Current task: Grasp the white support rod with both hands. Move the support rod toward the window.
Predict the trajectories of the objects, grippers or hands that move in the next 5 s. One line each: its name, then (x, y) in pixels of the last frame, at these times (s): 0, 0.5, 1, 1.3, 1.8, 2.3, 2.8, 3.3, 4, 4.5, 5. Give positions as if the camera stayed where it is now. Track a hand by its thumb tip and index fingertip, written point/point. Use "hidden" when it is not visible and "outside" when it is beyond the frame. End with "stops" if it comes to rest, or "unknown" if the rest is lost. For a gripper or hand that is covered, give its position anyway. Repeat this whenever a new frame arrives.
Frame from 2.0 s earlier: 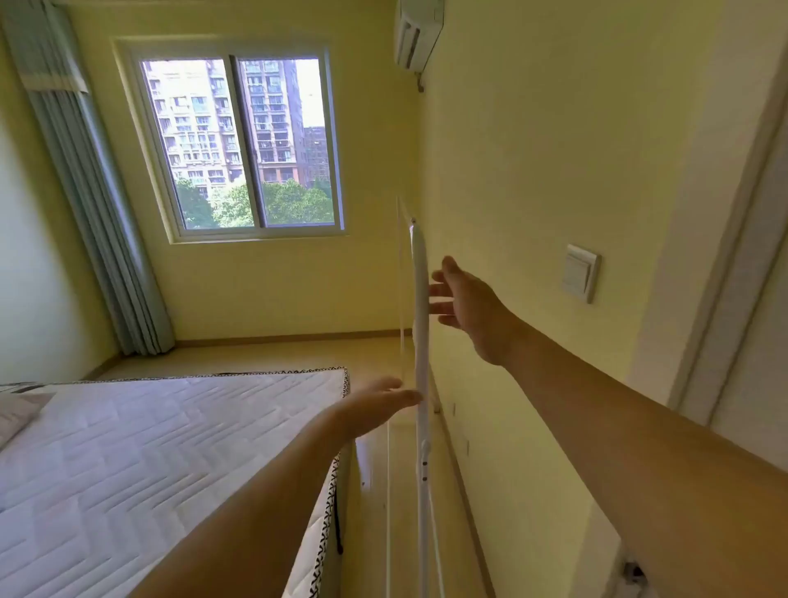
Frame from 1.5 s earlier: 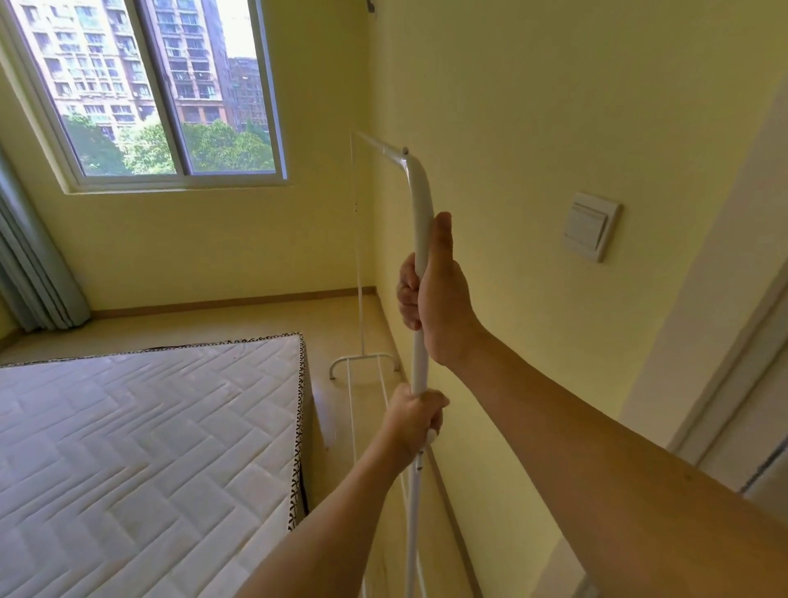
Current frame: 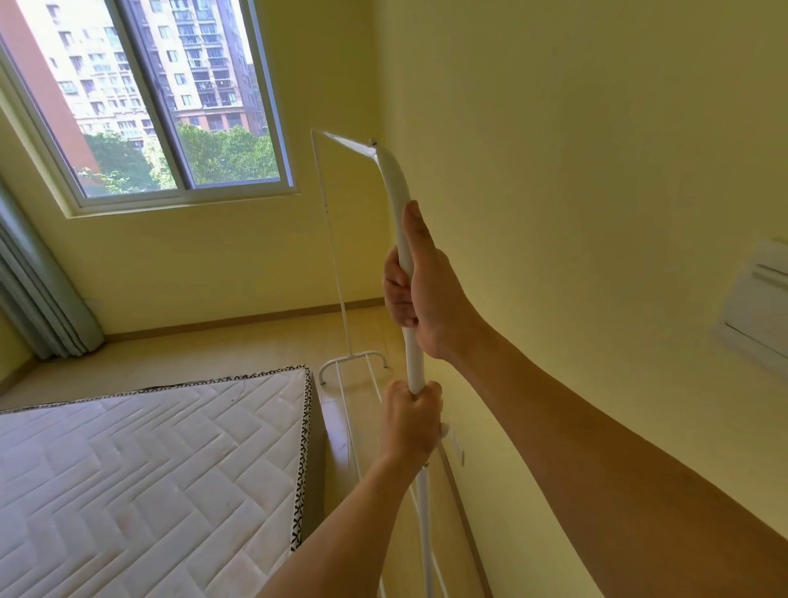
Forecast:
white metal clothes rack: (414, 356) (383, 299) (382, 265) (384, 250) (377, 228) (363, 213) (358, 202) (357, 195) (341, 190) (340, 185) (354, 182)
left hand: (432, 395)/(434, 415) (400, 334)/(396, 343) (393, 298)/(400, 304) (393, 281)/(398, 286) (386, 254)/(388, 259) (373, 237)/(373, 241) (366, 219)/(368, 229) (364, 211)/(364, 219) (349, 206)/(348, 211) (347, 201)/(348, 206) (361, 198)/(361, 201)
right hand: (407, 206)/(409, 276) (373, 182)/(375, 233) (373, 170)/(371, 204) (374, 163)/(373, 195) (371, 154)/(370, 181) (356, 149)/(356, 172) (353, 147)/(353, 167) (351, 144)/(352, 163) (335, 143)/(336, 159) (333, 139)/(332, 156) (351, 138)/(349, 152)

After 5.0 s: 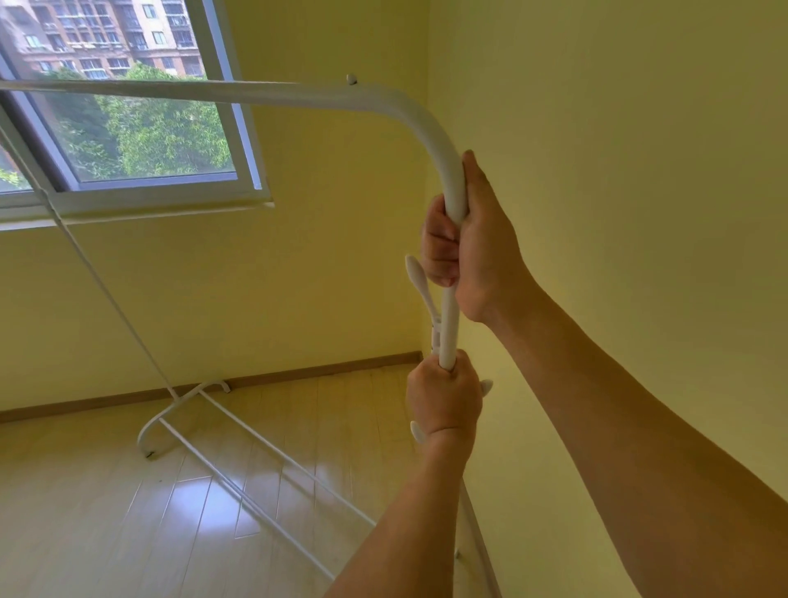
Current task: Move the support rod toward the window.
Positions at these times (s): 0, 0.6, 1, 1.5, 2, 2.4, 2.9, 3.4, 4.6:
white metal clothes rack: (449, 328) (468, 309) (475, 352) (456, 332) (391, 281) (361, 250) (363, 214) (367, 196) (356, 161)
left hand: (454, 349)/(461, 378) (475, 341)/(476, 365) (476, 374)/(485, 406) (455, 358)/(470, 383) (399, 315)/(404, 330) (370, 284)/(377, 298) (371, 247)/(376, 258) (370, 226)/(378, 237) (362, 183)/(366, 195)
right hand: (465, 157)/(456, 231) (469, 145)/(483, 212) (436, 197)/(491, 252) (414, 190)/(473, 237) (350, 175)/(392, 198) (321, 156)/(356, 175) (331, 136)/(361, 150) (341, 124)/(366, 136) (335, 107)/(352, 117)

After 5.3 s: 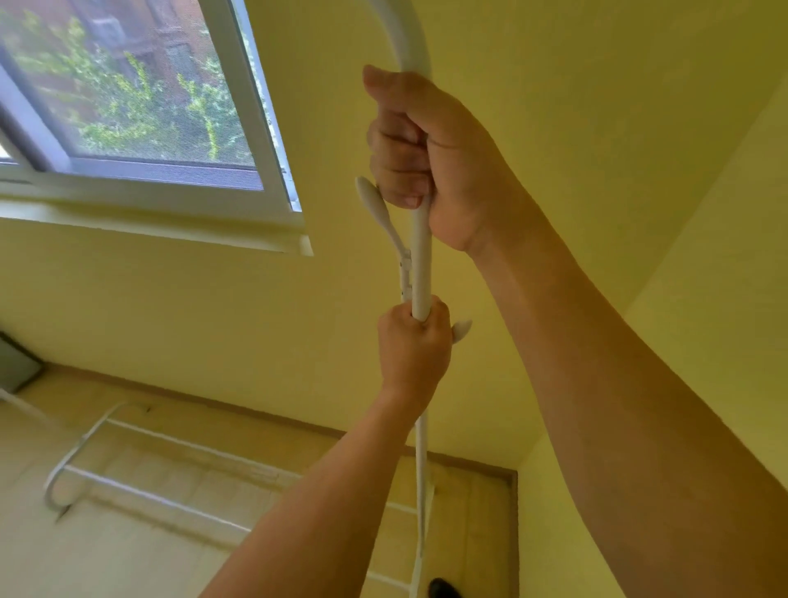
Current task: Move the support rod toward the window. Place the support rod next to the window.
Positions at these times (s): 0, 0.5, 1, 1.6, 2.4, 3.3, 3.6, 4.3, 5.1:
white metal clothes rack: (421, 265) (408, 284) (356, 291) (274, 281) (133, 281) (82, 254) (37, 249) outside outside
left hand: (433, 305)/(431, 341) (426, 311)/(428, 346) (380, 314)/(386, 347) (315, 312)/(311, 333) (210, 315)/(211, 335) (169, 310)/(157, 318) (133, 306)/(128, 315) (68, 283)/(52, 291) (11, 257)/outside
right hand: (360, 95)/(427, 131) (342, 111)/(412, 155) (258, 123)/(341, 169) (149, 133)/(235, 163) outside/(46, 166) outside outside outside outside

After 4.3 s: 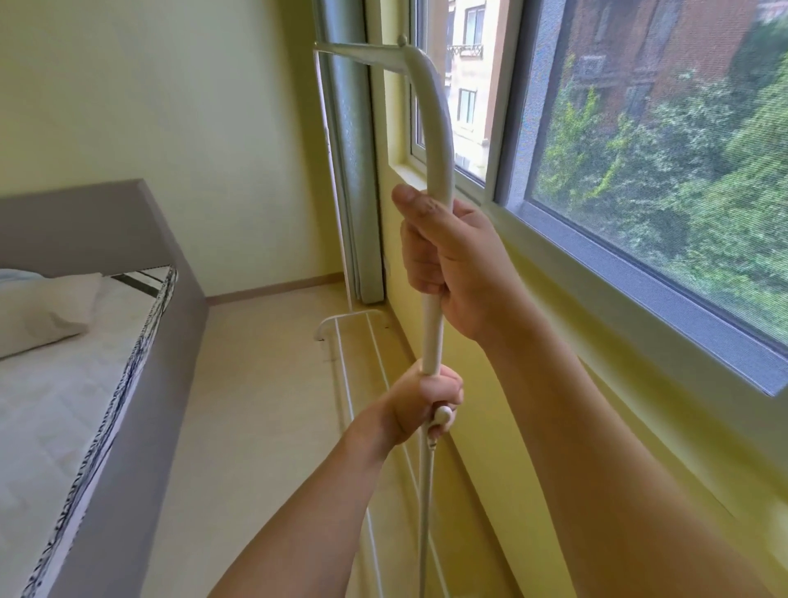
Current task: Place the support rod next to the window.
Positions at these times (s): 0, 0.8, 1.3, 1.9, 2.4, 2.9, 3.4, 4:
white metal clothes rack: (432, 333) (407, 248) (388, 218) (375, 200) (371, 184) (369, 175) (373, 170) (389, 167)
left hand: (459, 405)/(442, 409) (431, 310)/(418, 314) (412, 273)/(399, 280) (397, 254)/(386, 257) (390, 233)/(381, 239) (385, 223)/(378, 225) (388, 216)/(380, 217) (401, 214)/(395, 215)
right hand: (394, 194)/(434, 229) (372, 142)/(402, 162) (358, 126)/(384, 144) (348, 116)/(371, 133) (345, 107)/(367, 122) (345, 103)/(365, 117) (351, 99)/(371, 114) (368, 98)/(388, 110)

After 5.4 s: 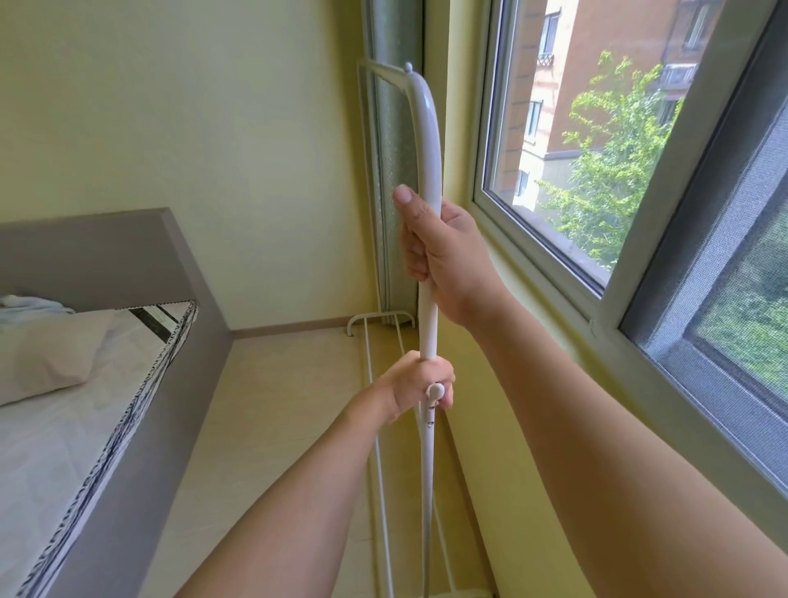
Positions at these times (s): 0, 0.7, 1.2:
white metal clothes rack: (428, 322) (435, 351) (435, 356)
left hand: (449, 376)/(447, 399) (472, 398)/(459, 424) (458, 414)/(437, 413)
right hand: (395, 189)/(429, 222) (394, 202)/(431, 242) (430, 206)/(430, 232)

